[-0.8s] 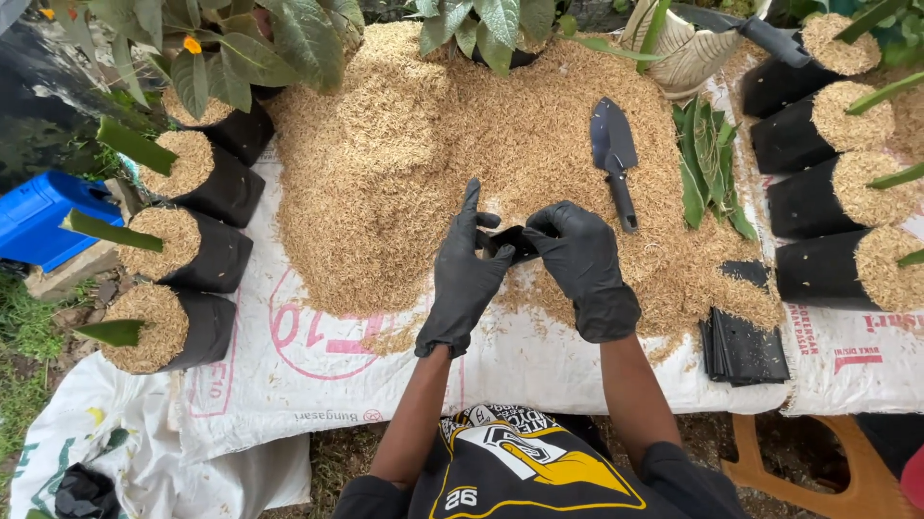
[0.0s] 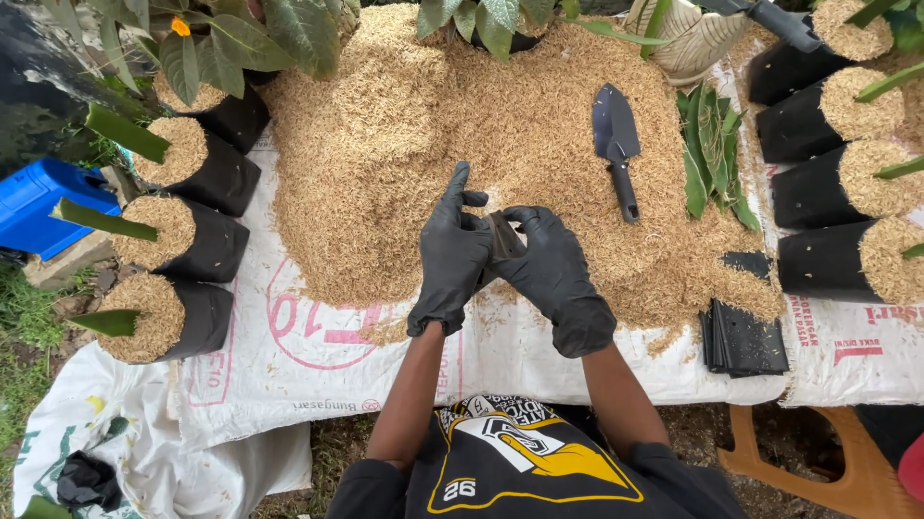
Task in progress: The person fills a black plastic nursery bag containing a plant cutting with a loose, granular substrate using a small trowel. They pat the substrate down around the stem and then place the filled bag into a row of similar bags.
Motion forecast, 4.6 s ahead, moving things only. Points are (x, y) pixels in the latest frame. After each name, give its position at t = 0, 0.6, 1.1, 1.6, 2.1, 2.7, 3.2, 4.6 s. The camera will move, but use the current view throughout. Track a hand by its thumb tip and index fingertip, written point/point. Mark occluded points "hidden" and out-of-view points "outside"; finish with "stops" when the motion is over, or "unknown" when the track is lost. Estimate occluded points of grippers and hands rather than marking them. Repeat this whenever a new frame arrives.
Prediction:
empty black plastic nursery bag: (502, 238) (516, 246) (527, 228) (520, 223) (537, 215) (530, 214) (520, 215) (506, 224)
left hand: (478, 229)/(462, 164) (493, 224)/(481, 174) (489, 217)/(498, 215) (499, 210)/(510, 187) (507, 221)/(518, 191) (493, 226)/(512, 195) (488, 221)/(506, 188) (477, 223)/(497, 197)
right hand: (488, 255)/(507, 214) (531, 216)/(537, 216) (568, 208)/(570, 205) (524, 207)/(527, 186) (508, 225)/(510, 229) (505, 210)/(507, 214) (487, 218)/(490, 220) (493, 242)/(501, 230)

